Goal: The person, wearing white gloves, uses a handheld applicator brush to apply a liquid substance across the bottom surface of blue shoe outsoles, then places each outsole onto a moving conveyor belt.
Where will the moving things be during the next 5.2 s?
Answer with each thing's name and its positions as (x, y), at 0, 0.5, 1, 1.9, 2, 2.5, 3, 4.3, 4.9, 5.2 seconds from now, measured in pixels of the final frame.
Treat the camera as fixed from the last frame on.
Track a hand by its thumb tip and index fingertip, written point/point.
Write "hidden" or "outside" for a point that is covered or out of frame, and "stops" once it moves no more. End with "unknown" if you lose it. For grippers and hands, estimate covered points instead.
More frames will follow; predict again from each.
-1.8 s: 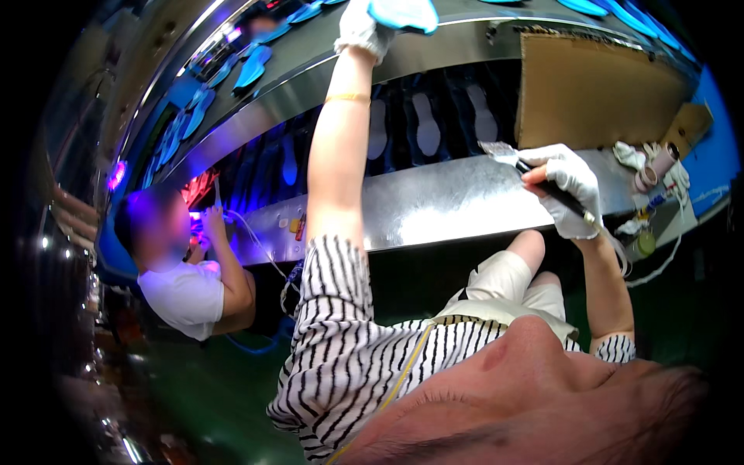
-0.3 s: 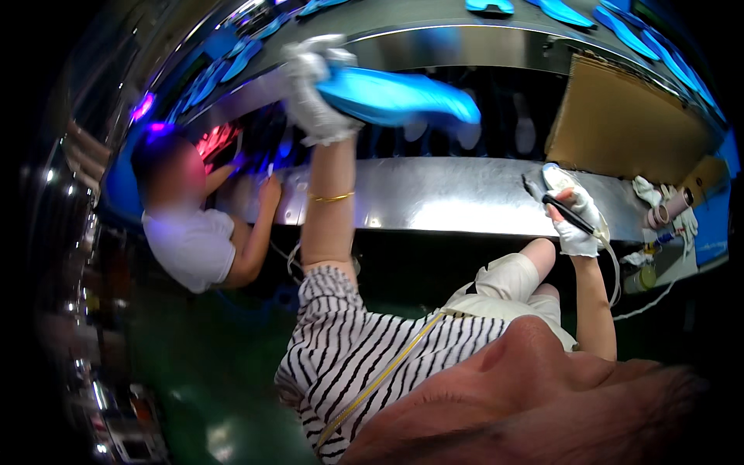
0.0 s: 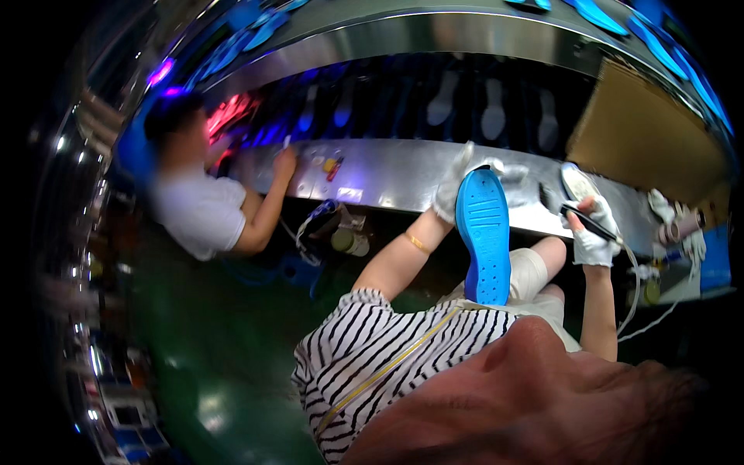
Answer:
black-handled applicator brush: (578, 216) (553, 198) (531, 226) (534, 245) (539, 241) (537, 231) (538, 230) (563, 211) (541, 216) (534, 227)
blue shoe outsole: (485, 236) (519, 227) (504, 220) (496, 179) (489, 174) (504, 153) (527, 174) (503, 199) (518, 212) (508, 189)
left hand: (461, 141)/(511, 155) (487, 177)/(527, 178) (462, 170)/(513, 177) (465, 172)/(513, 172) (456, 167)/(508, 163) (466, 156)/(527, 153) (532, 148)/(539, 166) (492, 178)/(520, 181) (500, 172)/(526, 175) (487, 157)/(518, 164)
right hand: (570, 215)/(579, 209) (540, 194)/(551, 188) (521, 229)/(526, 218) (524, 244)/(530, 240) (523, 244)/(528, 238) (528, 238)/(531, 231) (527, 240)/(526, 234) (551, 205)/(559, 202) (534, 219)/(540, 210) (529, 226)/(532, 221)

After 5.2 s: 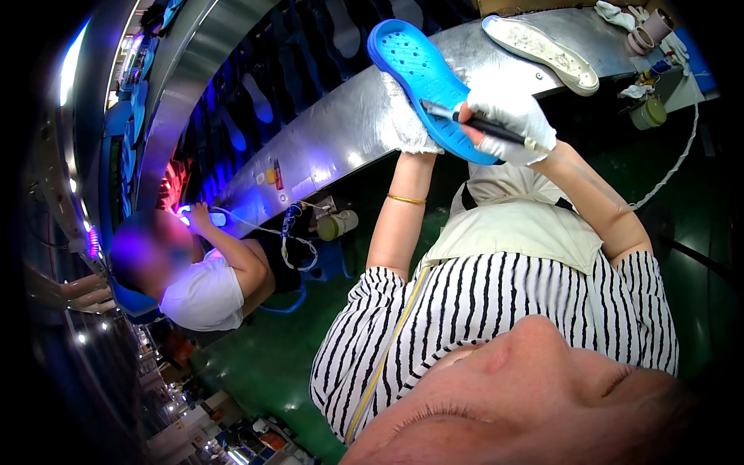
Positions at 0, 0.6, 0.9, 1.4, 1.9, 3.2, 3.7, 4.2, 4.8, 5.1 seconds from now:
black-handled applicator brush: (477, 122) (493, 96) (492, 115) (479, 122) (482, 121) (501, 82) (474, 121) (457, 130) (483, 4) (478, 75)
blue shoe outsole: (430, 91) (423, 77) (436, 63) (409, 52) (409, 46) (459, 75) (414, 44) (413, 55) (436, 65) (417, 65)
left hand: (382, 75)/(423, 57) (352, 79)/(411, 48) (379, 78)/(428, 48) (357, 78)/(400, 33) (351, 64)/(398, 28) (436, 44)/(452, 53) (370, 55)/(412, 35) (386, 72)/(418, 47) (384, 72)/(442, 47) (375, 70)/(416, 52)
right hand: (471, 123)/(470, 118) (481, 102)/(480, 95) (478, 121)/(481, 114) (471, 136)/(469, 127) (478, 135)/(475, 128) (499, 104)/(493, 97) (457, 135)/(460, 124) (444, 139)/(447, 129) (464, 8)/(466, 2) (472, 91)/(469, 75)

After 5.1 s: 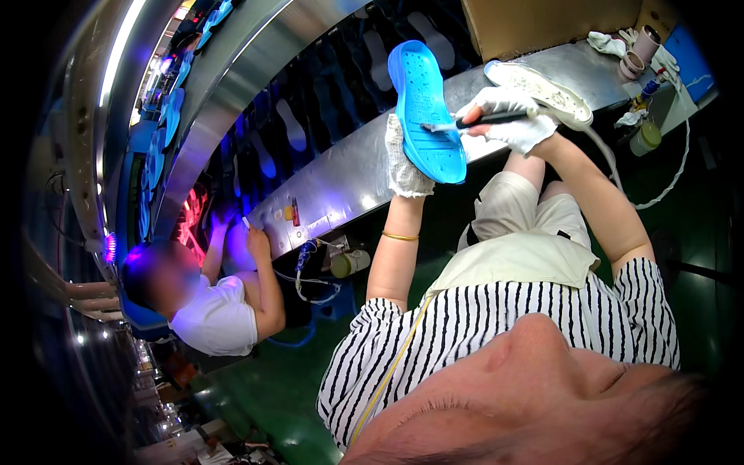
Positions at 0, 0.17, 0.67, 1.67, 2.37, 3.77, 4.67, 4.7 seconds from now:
black-handled applicator brush: (477, 121) (478, 98) (525, 113) (531, 109) (523, 108) (546, 128) (475, 160) (477, 158)
blue shoe outsole: (425, 113) (425, 109) outside hidden outside outside hidden hidden
blue shoe outsole: hidden hidden hidden (174, 115) (168, 114) (405, 232) (466, 184) (464, 184)
left hand: (388, 118)/(424, 101) (387, 114)/(421, 98) outside (218, 83)/(216, 74) (190, 127)/(176, 125) (319, 126)/(346, 159) (407, 159)/(446, 133) (404, 161)/(445, 134)
right hand: (472, 136)/(469, 122) (475, 114)/(471, 107) (520, 124)/(525, 113) (530, 117)/(533, 96) (517, 114)/(522, 97) (534, 129)/(537, 114) (464, 162)/(467, 146) (468, 165)/(470, 148)

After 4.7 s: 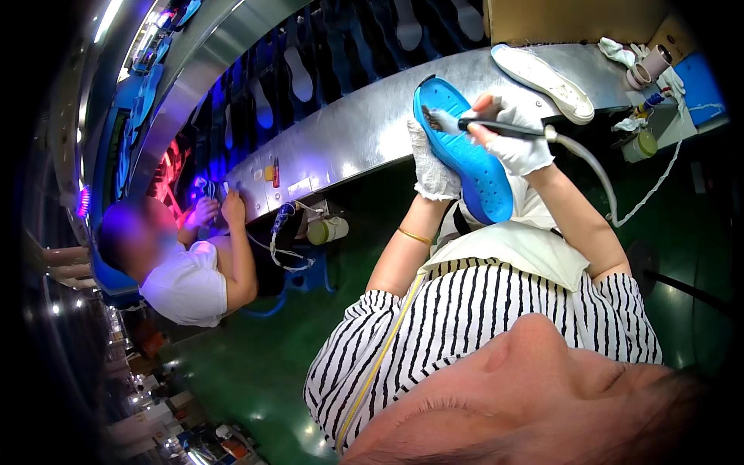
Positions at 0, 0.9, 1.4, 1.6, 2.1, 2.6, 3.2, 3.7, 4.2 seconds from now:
black-handled applicator brush: (481, 126) (499, 169) (487, 142) (484, 144) (489, 143) (480, 134) (492, 103) (498, 88) (480, 117)
blue shoe outsole: (464, 151) (458, 137) (397, 97) (385, 87) (445, 85) (440, 93) (383, 46) (450, 120) (457, 125)
left hand: (404, 121)/(447, 102) (423, 132)/(464, 127) (358, 117)/(417, 73) (343, 115)/(415, 63) (409, 83)/(448, 77) (437, 64)/(448, 79) (334, 54)/(373, 36) (417, 107)/(454, 95) (412, 99)/(444, 86)
right hand: (471, 131)/(476, 115) (493, 176)/(496, 169) (479, 151)/(481, 144) (480, 152)/(481, 146) (486, 159)/(482, 153) (475, 147)/(469, 143) (487, 119)/(488, 107) (486, 93)/(492, 81) (473, 120)/(472, 108)

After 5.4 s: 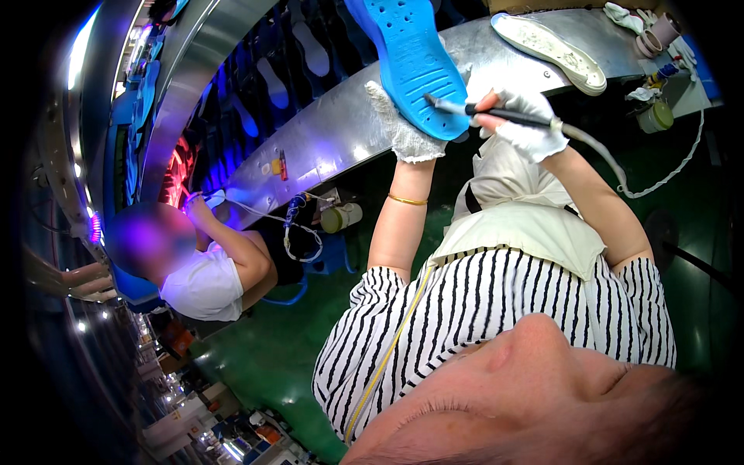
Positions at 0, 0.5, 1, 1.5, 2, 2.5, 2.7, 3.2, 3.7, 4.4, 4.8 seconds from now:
black-handled applicator brush: (488, 112) (483, 123) (494, 128) (484, 107) (517, 86) (491, 89) (470, 124) (481, 75) (487, 67) (484, 84) (499, 3)
blue shoe outsole: (414, 58) (413, 49) (406, 48) (465, 59) (472, 76) (426, 50) (420, 48) (432, 56) (429, 68) (445, 73) (441, 88)
left hand: (362, 89)/(410, 43) (361, 70)/(411, 34) (350, 54)/(405, 28) (417, 34)/(442, 44) (439, 42)/(459, 54) (377, 58)/(423, 41) (378, 62)/(421, 40) (382, 70)/(429, 46) (380, 72)/(425, 51) (384, 91)/(438, 68) (382, 97)/(447, 72)
right hand: (477, 126)/(478, 111) (476, 136)/(473, 125) (486, 142)/(484, 132) (479, 125)/(470, 122) (512, 107)/(505, 103) (475, 95)/(474, 92) (459, 134)/(461, 124) (467, 77)/(464, 72) (485, 81)/(478, 67) (471, 89)/(473, 84) (479, 4)/(480, 1)

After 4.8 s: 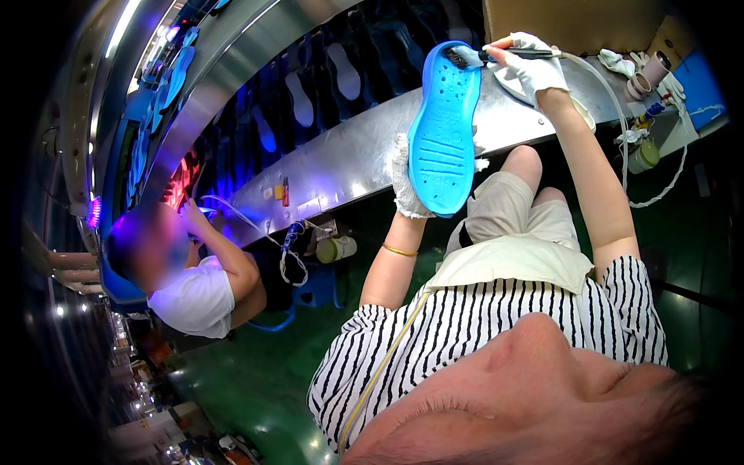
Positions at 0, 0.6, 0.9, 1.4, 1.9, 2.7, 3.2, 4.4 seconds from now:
black-handled applicator brush: (502, 55) (472, 170) (535, 118) (558, 114) (584, 128) hidden hidden (594, 147)
blue shoe outsole: (445, 130) (424, 130) (370, 108) outside outside outside outside hidden
left hand: (393, 134)/(452, 116) (379, 147)/(414, 128) (321, 128)/(380, 93) (380, 12)/outside (439, 236)/(434, 195) (455, 284)/(453, 242) (487, 308)/(489, 264) (500, 331)/(505, 288)
right hand: (485, 55)/(486, 53) (467, 167)/(454, 153) (526, 124)/(533, 109) (549, 118)/(556, 108) (556, 118)/(563, 108) (575, 122)/(571, 113) (590, 119)/(593, 110) (586, 130)/(584, 124)

